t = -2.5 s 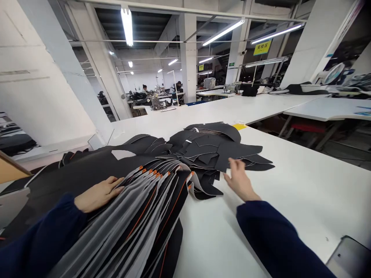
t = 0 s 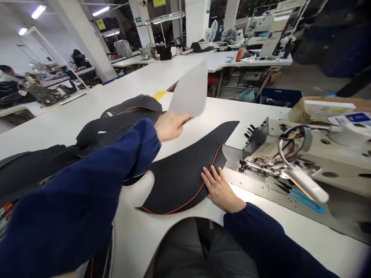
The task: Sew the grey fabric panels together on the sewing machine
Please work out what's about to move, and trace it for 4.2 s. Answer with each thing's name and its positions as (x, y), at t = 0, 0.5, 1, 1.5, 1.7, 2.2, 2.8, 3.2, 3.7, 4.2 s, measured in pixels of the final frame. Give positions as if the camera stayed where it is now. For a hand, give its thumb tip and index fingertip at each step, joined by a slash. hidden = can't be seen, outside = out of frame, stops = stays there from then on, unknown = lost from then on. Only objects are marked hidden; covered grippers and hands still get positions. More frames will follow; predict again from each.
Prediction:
black fabric panel with orange piping: (183, 174) (195, 167) (205, 167) (208, 164) (209, 162) (212, 163) (210, 169) stops
curved grey fabric panel: (190, 93) (197, 208) (203, 212) (207, 209) (207, 210) (212, 210) (214, 204) (213, 212) (215, 208) (215, 213)
left hand: (180, 127)/(188, 120) (227, 181)/(229, 167) (231, 185)/(235, 176) (235, 184)/(238, 173) (236, 183)/(238, 173) (242, 183)/(243, 172) (235, 202)/(240, 188) (235, 200)/(239, 192) (243, 197)/(241, 178) (245, 201)/(243, 183)
right hand: (206, 191)/(202, 174) (213, 212)/(212, 207) (216, 220)/(214, 211) (220, 209)/(216, 202) (222, 209)/(218, 203) (227, 210)/(222, 202) (222, 246)/(219, 223) (224, 245)/(222, 230) unknown

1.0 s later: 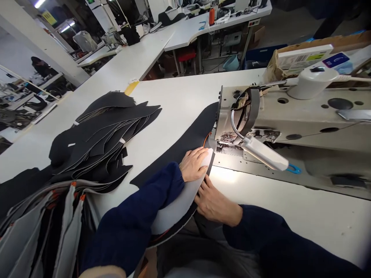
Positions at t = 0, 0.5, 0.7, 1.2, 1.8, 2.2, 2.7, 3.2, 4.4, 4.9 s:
black fabric panel with orange piping: (180, 154) (183, 150) (184, 148) (187, 148) (185, 155) (185, 154) (184, 153) (185, 155) (194, 158) (195, 157)
curved grey fabric panel: (181, 199) (185, 196) (185, 196) (191, 196) (191, 189) (190, 197) (194, 192) (194, 197) (212, 170) (213, 168)
left hand: (207, 167)/(211, 156) (211, 164)/(214, 153) (212, 163)/(215, 152) (218, 161)/(220, 150) (211, 183)/(217, 167) (211, 180)/(215, 171) (220, 176)/(219, 157) (221, 180)/(220, 161) (219, 188)/(229, 175) (212, 195)/(224, 177)
right hand: (195, 204)/(194, 195) (199, 193)/(197, 186) (201, 192)/(198, 187) (206, 191)/(202, 184) (201, 227)/(197, 207) (203, 226)/(200, 212) unknown

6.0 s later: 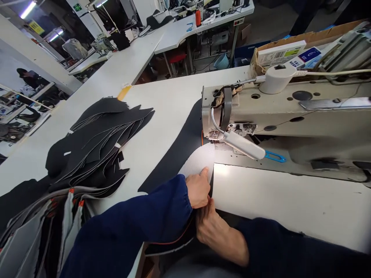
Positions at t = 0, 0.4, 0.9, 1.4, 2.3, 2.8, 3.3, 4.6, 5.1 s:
black fabric panel with orange piping: (177, 156) (177, 153) (180, 145) (180, 137) (182, 129) (180, 127) (178, 124) (174, 121) (171, 125)
curved grey fabric panel: (196, 167) (197, 163) (197, 156) (195, 152) (195, 146) (194, 143) (193, 137) (193, 127) (191, 126)
left hand: (203, 197)/(205, 181) (208, 192)/(206, 180) (208, 181)/(208, 171) (207, 175)/(206, 171) (205, 168)/(207, 159) (205, 163)/(207, 160) (204, 161)/(208, 156) (208, 157)/(208, 158) (209, 160)/(207, 159)
right hand: (201, 224)/(199, 209) (204, 217)/(201, 208) (205, 210)/(203, 203) (206, 196)/(205, 198) (203, 190)/(200, 183) (204, 184)/(200, 182) (200, 184)/(198, 181) (202, 174)/(200, 173) (208, 171)/(203, 165)

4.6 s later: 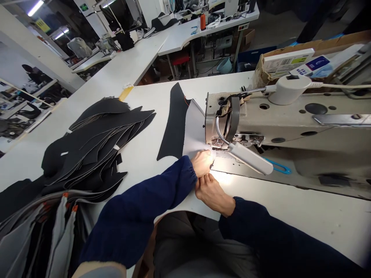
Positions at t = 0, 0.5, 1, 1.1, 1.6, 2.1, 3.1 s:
black fabric panel with orange piping: (175, 126) (172, 129) (169, 132) (170, 133) (169, 132) (168, 132) (166, 127)
curved grey fabric panel: (195, 133) (192, 132) (191, 133) (192, 134) (191, 130) (189, 130) (189, 124)
left hand: (209, 164)/(209, 165) (210, 168)/(208, 167) (211, 160)/(212, 164) (209, 162)/(211, 162) (206, 167)/(210, 163) (203, 166)/(209, 162) (209, 155)/(209, 155)
right hand: (202, 183)/(200, 181) (208, 179)/(203, 173) (209, 177)/(206, 171) (209, 177)/(206, 171) (212, 173)/(208, 165) (219, 171)/(214, 168) (217, 166)/(215, 166)

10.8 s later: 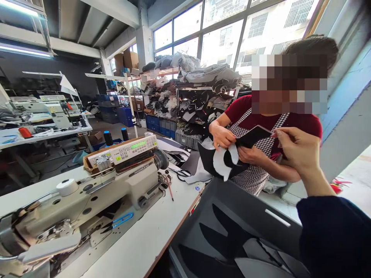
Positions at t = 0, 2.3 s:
curved grey fabric panel: (223, 161) outside
right hand: (276, 133)/(271, 133) (199, 274)/outside

